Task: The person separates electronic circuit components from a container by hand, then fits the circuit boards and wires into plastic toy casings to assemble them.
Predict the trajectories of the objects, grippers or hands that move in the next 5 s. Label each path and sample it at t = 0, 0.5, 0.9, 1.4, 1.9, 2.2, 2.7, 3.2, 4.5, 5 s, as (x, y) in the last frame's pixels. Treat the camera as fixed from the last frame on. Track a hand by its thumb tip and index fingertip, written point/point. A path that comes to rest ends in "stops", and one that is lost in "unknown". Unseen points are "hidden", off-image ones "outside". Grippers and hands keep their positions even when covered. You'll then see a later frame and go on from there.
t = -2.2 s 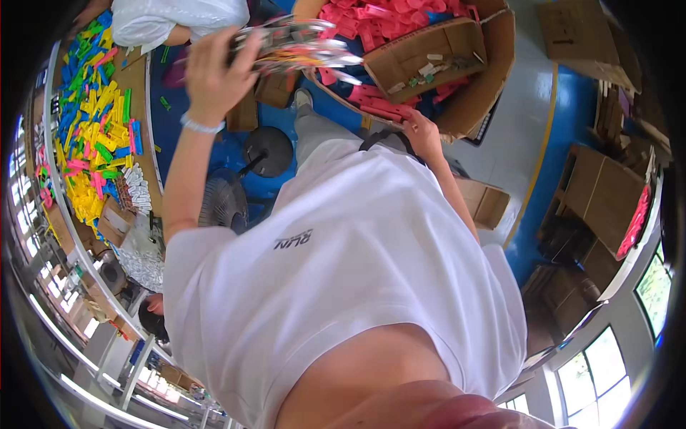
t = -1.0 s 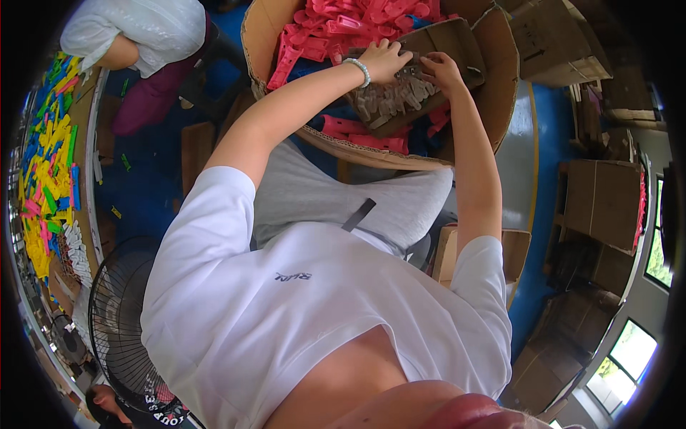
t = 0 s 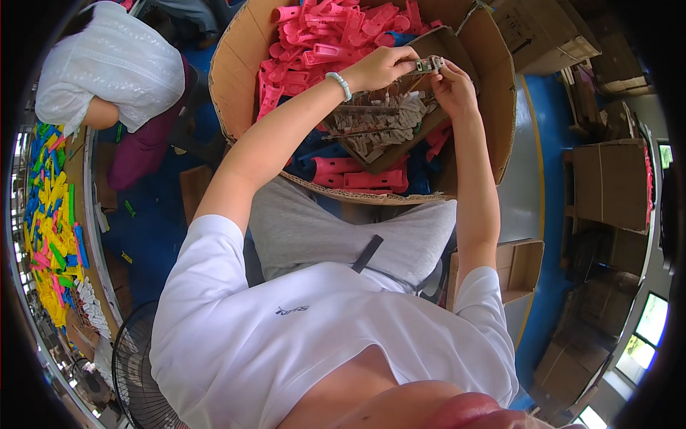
narrow circuit board strip: (424, 65) (411, 68) (416, 76) (410, 71) (414, 77) (408, 69) (416, 66) (419, 68) (377, 74) (412, 77)
left hand: (416, 66)/(420, 63) (409, 72)/(410, 68) (411, 77)/(415, 77) (409, 81)/(416, 74) (410, 82)/(420, 79) (407, 71)/(413, 67) (408, 62)/(418, 59) (408, 64)/(421, 62) (370, 105)/(374, 102) (396, 80)/(400, 74)
right hand: (444, 61)/(437, 56) (430, 62)/(421, 58) (445, 66)/(432, 63) (426, 64)/(416, 61) (433, 64)/(424, 63) (446, 63)/(442, 62) (438, 59)/(427, 62) (439, 63)/(426, 64) (445, 81)/(449, 74) (433, 69)/(425, 64)

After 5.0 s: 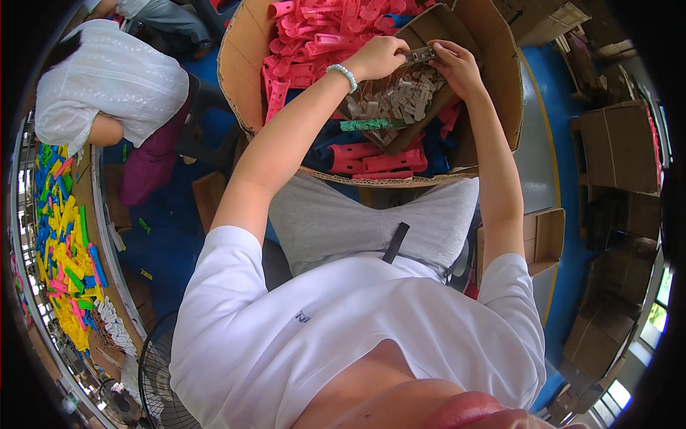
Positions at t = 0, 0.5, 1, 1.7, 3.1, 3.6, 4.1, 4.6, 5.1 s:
narrow circuit board strip: (419, 55) (428, 52) (426, 54) (407, 52) (419, 47) (423, 44) (408, 41) (386, 60) hidden
green circuit board strip: (364, 124) (364, 124) (364, 124) (364, 124) (364, 124) (364, 124) (364, 124) (364, 124) (417, 72)
left hand: (404, 59)/(407, 53) (419, 53)/(419, 52) (423, 56)/(430, 56) (412, 39)/(414, 38) (416, 48)/(424, 41) (412, 40)/(424, 40) (410, 38)/(413, 38) (411, 95)/(405, 86) (405, 82)/(410, 73)
right hand: (438, 44)/(430, 41) (445, 41)/(433, 39) (441, 44)/(429, 41) (457, 38)/(457, 34) (438, 39)/(427, 37) (443, 35)/(432, 34) (456, 41)/(466, 38) (464, 58)/(480, 53) (444, 50)/(439, 47)

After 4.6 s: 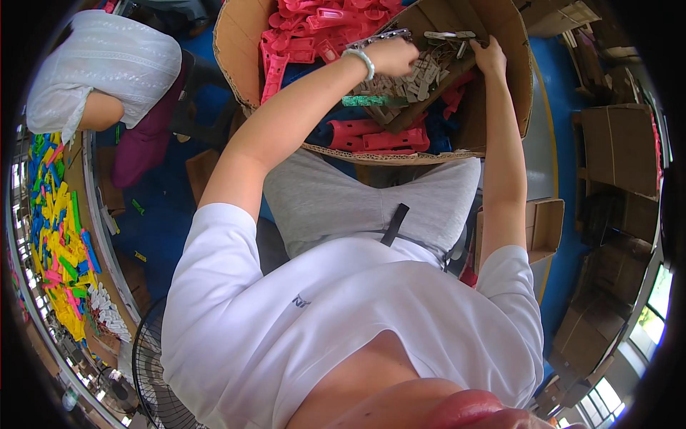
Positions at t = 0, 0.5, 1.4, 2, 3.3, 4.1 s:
green circuit board strip: (368, 101) (423, 48) (427, 32) (422, 32) (430, 29) (433, 38)
left hand: (413, 73)/(407, 63) (407, 59)/(412, 50) (424, 29)/(430, 30) (418, 34)/(420, 37) (424, 28)/(429, 30) (427, 34)/(436, 39)
right hand: (468, 39)/(485, 35) (449, 30)/(444, 27) (479, 31)/(473, 31) (441, 19)/(431, 21) (453, 17)/(449, 17) (438, 24)/(430, 28)

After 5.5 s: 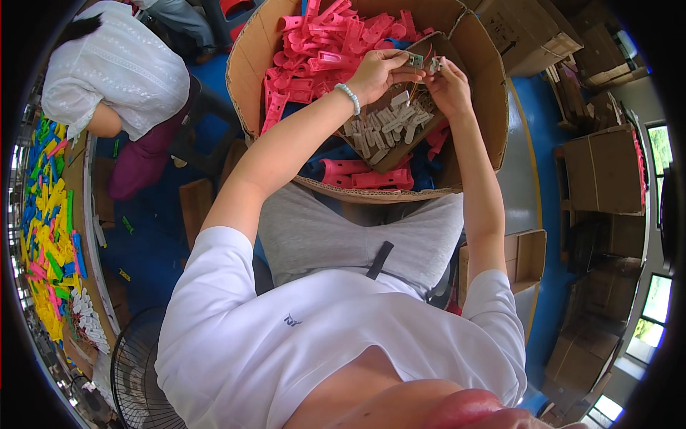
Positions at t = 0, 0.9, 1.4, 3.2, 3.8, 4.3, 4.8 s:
green circuit board strip: (412, 60) (390, 80) (421, 73) (413, 79) (404, 73) (412, 77) (419, 88)
left hand: (405, 54)/(417, 57) (371, 90)/(373, 83) (405, 75)/(406, 72) (414, 82)/(415, 80) (413, 58)/(407, 39) (412, 72)/(417, 76) (418, 80)/(425, 87)
right hand: (445, 60)/(436, 59) (443, 83)/(450, 73) (443, 68)/(434, 63) (455, 71)/(461, 66) (411, 70)/(408, 63) (436, 64)/(430, 61) (445, 66)/(437, 61)

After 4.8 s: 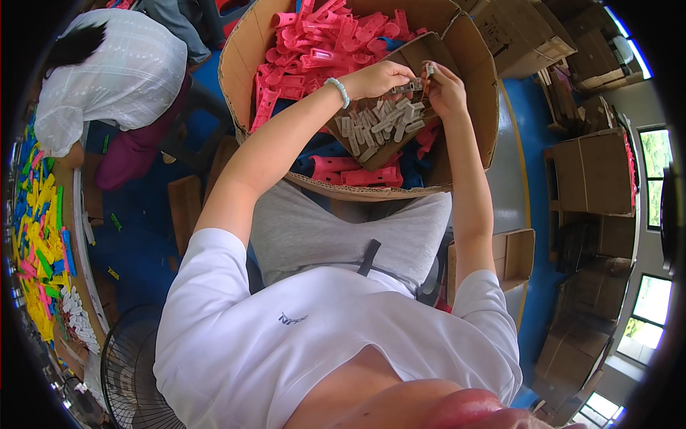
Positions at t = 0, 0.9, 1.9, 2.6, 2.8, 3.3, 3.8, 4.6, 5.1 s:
green circuit board strip: (408, 86) (407, 62) (378, 78) (399, 82) (403, 82) (400, 83) (409, 84) (405, 75) (407, 81)
left hand: (407, 78)/(414, 85) (398, 54)/(406, 59) (374, 76)/(374, 67) (383, 85)/(391, 71) (385, 86)/(395, 70) (392, 84)/(397, 85) (404, 84)/(408, 84) (397, 71)/(400, 76) (404, 76)/(409, 83)
right hand: (435, 65)/(427, 60) (429, 61)/(423, 55) (449, 76)/(464, 69) (425, 75)/(420, 72) (426, 77)/(420, 75) (417, 73)/(411, 70) stops

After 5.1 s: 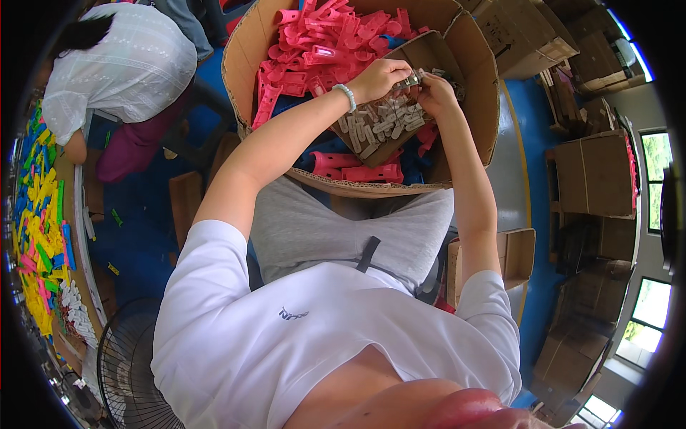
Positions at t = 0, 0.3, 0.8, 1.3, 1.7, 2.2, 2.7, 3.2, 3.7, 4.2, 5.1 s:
green circuit board strip: (411, 79) (404, 81) (405, 76) (407, 72) (410, 70) (415, 66) (413, 67) (414, 70) (416, 77) (417, 66) (414, 70)
left hand: (407, 73)/(412, 81) (400, 81)/(405, 81) (401, 72)/(405, 75) (405, 64)/(409, 75) (404, 64)/(408, 74) (408, 65)/(413, 76) (406, 68)/(412, 74) (406, 66)/(414, 68) (412, 73)/(420, 73) (408, 59)/(414, 59) (404, 70)/(412, 71)
right hand: (426, 70)/(419, 67) (447, 72)/(452, 73) (424, 69)/(416, 65) (427, 65)/(418, 63) (431, 59)/(423, 59) (437, 58)/(430, 56) (435, 60)/(428, 58) (435, 62)/(427, 60) (448, 64)/(446, 63) (431, 61)/(425, 57) (428, 65)/(421, 61)

